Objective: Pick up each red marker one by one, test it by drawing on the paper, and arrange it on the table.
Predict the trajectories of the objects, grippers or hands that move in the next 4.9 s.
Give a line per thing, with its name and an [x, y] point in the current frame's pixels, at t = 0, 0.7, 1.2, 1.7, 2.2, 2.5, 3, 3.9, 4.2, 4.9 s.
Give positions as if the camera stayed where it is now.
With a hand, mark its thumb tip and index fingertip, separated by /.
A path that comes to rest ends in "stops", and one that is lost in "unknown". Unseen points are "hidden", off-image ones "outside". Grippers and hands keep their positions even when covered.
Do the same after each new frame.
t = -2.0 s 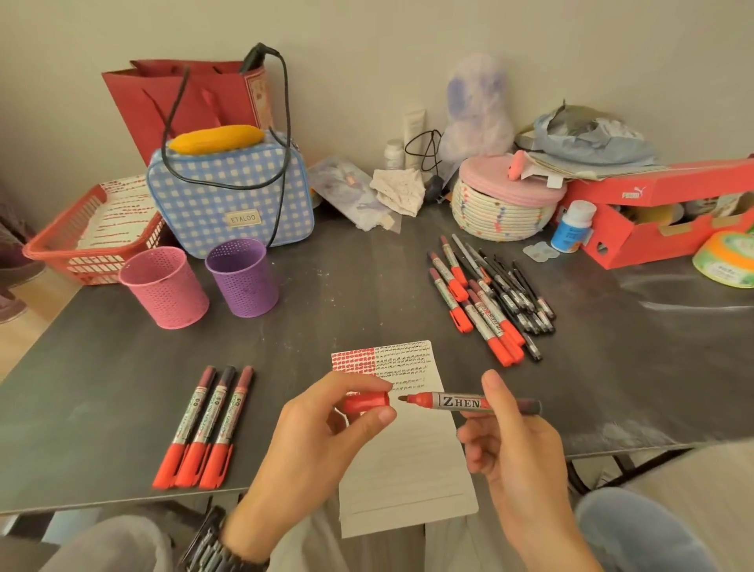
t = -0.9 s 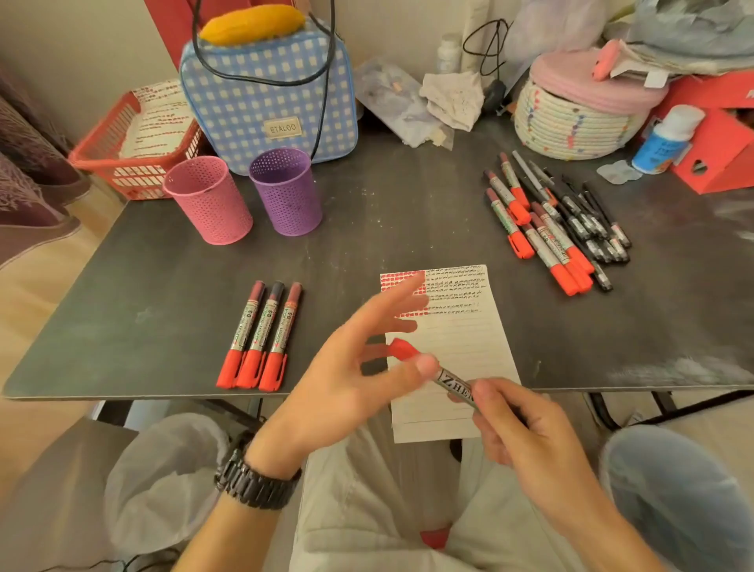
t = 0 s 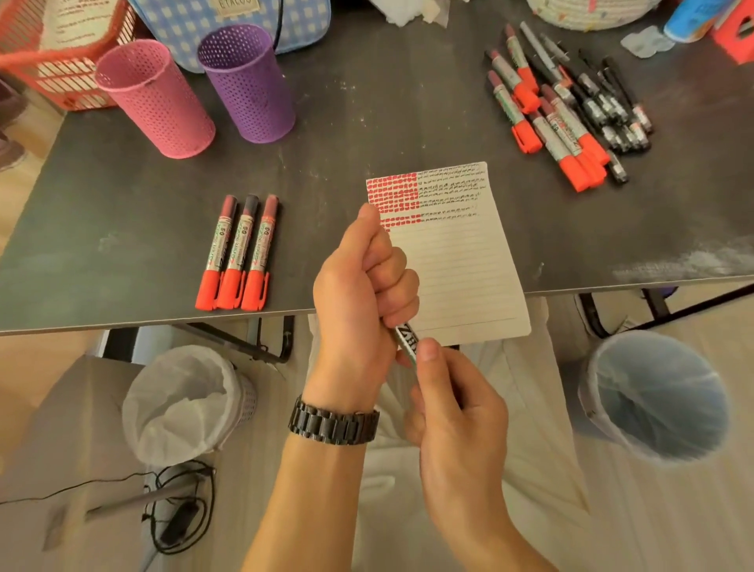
red marker: [408, 340] [400, 277] [338, 237] [295, 252] [291, 253] [290, 251] [289, 250] [284, 249] stops
red marker: [511, 80] [511, 80] [511, 80] [511, 80] [511, 80] [511, 80] [511, 80] [511, 80] [511, 80] [489, 60]
left hand: [377, 206]/[357, 271] [330, 220]/[371, 245] [306, 278]/[315, 265] [244, 278]/[249, 241] [248, 277]/[249, 238] [254, 273]/[253, 233] [252, 269]/[252, 238] [358, 201]/[359, 163] [492, 134]/[501, 103] [490, 64]/[492, 65]
right hand: [428, 341]/[410, 390] [417, 262]/[404, 278] [341, 203]/[355, 164] [275, 221]/[287, 192] [269, 219]/[286, 188] [271, 219]/[286, 189] [269, 216]/[289, 189] [488, 215]/[482, 200] [507, 232]/[501, 213] [503, 236]/[501, 214]

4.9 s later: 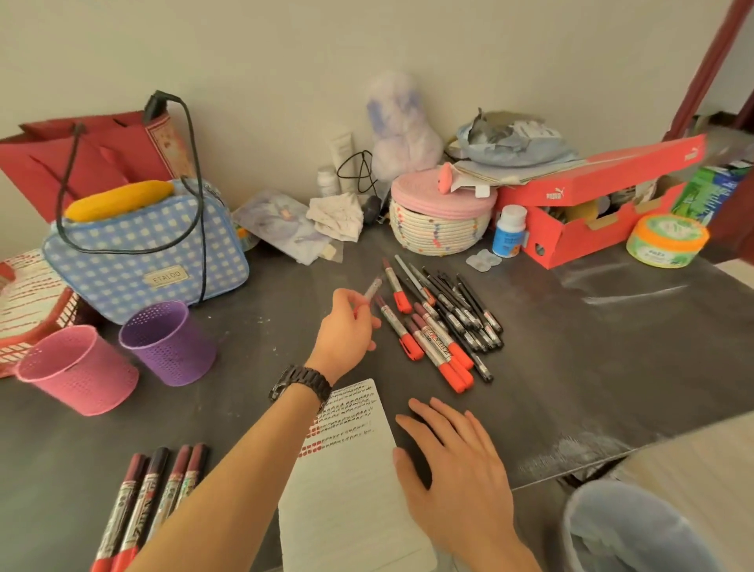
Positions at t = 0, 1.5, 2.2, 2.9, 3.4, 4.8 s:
red marker: [368, 296] [381, 534] [405, 442] [359, 416] [361, 426] [360, 426]
left hand: [365, 305]/[366, 305] [316, 519]/outside [237, 489]/[246, 510] [309, 510]/[286, 450] [307, 503]/[285, 458] [307, 503]/[284, 460]
right hand: [399, 453]/[398, 425] [400, 468]/[399, 538] [407, 393]/[385, 438] [308, 415]/[308, 430] [317, 431]/[322, 457] [316, 432]/[316, 455]

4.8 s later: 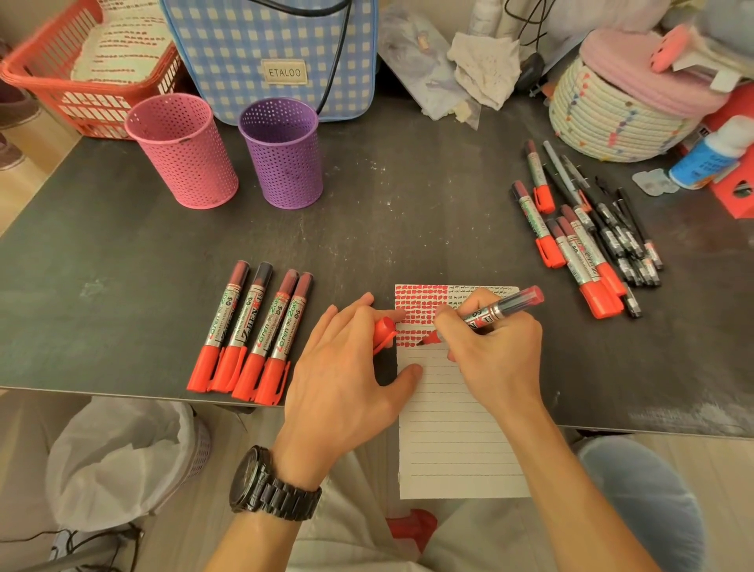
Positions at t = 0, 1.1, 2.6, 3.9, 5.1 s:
red marker: [484, 315] [544, 309] [655, 330] [534, 388] [441, 456]
left hand: [423, 369]/[401, 320] [424, 366]/[409, 310] [561, 311]/[585, 289] [489, 366]/[506, 354] [385, 311]/[356, 388]
right hand: [440, 304]/[443, 327] [502, 274]/[490, 287] [660, 312]/[632, 332] [551, 391]/[506, 393] [463, 463]/[417, 472]

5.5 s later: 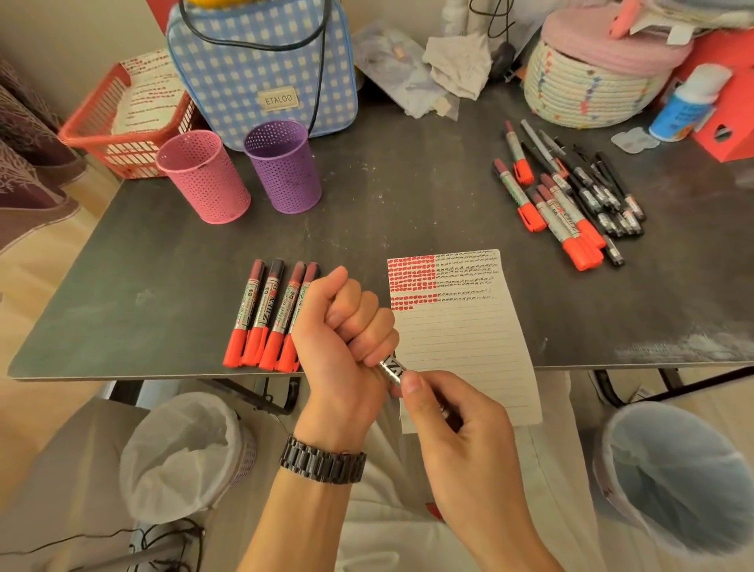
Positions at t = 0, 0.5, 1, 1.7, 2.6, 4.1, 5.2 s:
red marker: [395, 370] [382, 349] [381, 297] [318, 313] stops
red marker: [518, 196] [518, 196] [518, 196] [518, 196] [518, 196] [475, 174] [472, 311]
left hand: [351, 272]/[331, 330] [343, 256]/[343, 304] [339, 330]/[358, 322] [279, 337]/[278, 305] [300, 325]/[292, 299] [479, 185]/[476, 180] [408, 303]/[435, 321]
right hand: [412, 377]/[391, 398] [395, 351]/[383, 371] [393, 278]/[408, 243] [316, 287]/[322, 264] [381, 273]/[381, 249] [548, 305]/[534, 291] [496, 289]/[470, 287]

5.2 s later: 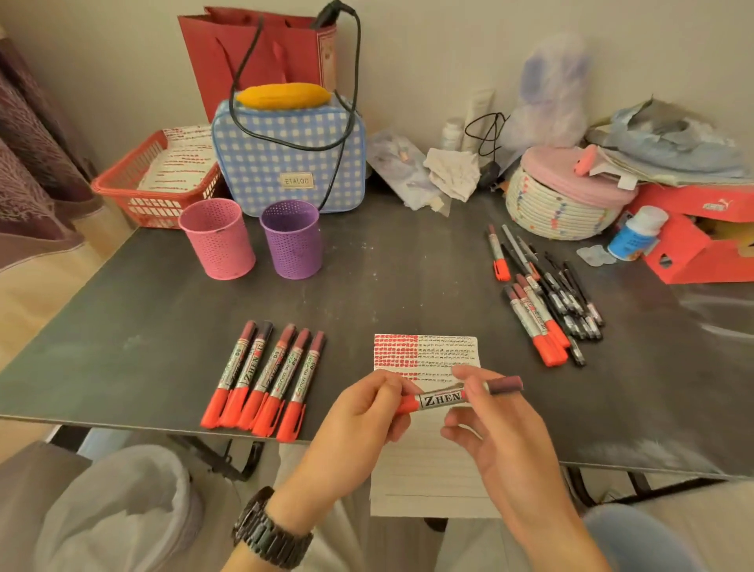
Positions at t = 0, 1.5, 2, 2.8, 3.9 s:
red marker: [448, 396] [489, 355] [454, 354] [449, 360] [450, 361]
left hand: [390, 381]/[413, 402] [395, 398]/[385, 363] [409, 404]/[389, 354] stops
right hand: [469, 382]/[447, 375] [525, 319]/[470, 343] [421, 342]/[433, 365] [420, 355]/[423, 374] [423, 354]/[425, 373]

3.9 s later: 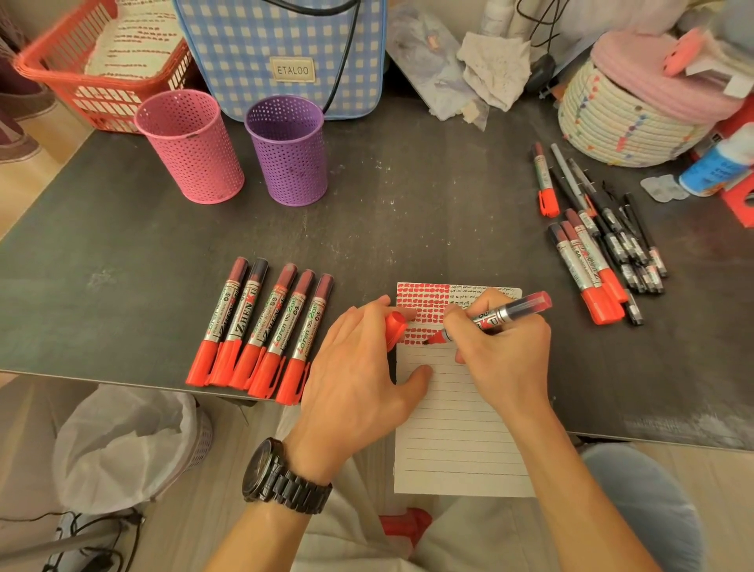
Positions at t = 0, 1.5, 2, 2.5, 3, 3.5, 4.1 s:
red marker: [489, 320] [641, 330] [633, 327] [636, 329] [575, 347] [505, 360] [447, 425]
left hand: [432, 367]/[408, 311] [554, 310]/[559, 295] [583, 323]/[589, 300] [608, 332]/[624, 308] [545, 342]/[562, 318] [467, 274]/[484, 229] [410, 283]/[403, 348]
right hand: [452, 307]/[456, 331] [665, 316]/[617, 313] [653, 307]/[636, 328] [664, 318]/[621, 323] [589, 352]/[564, 340] [553, 399]/[485, 371] [467, 447]/[442, 451]

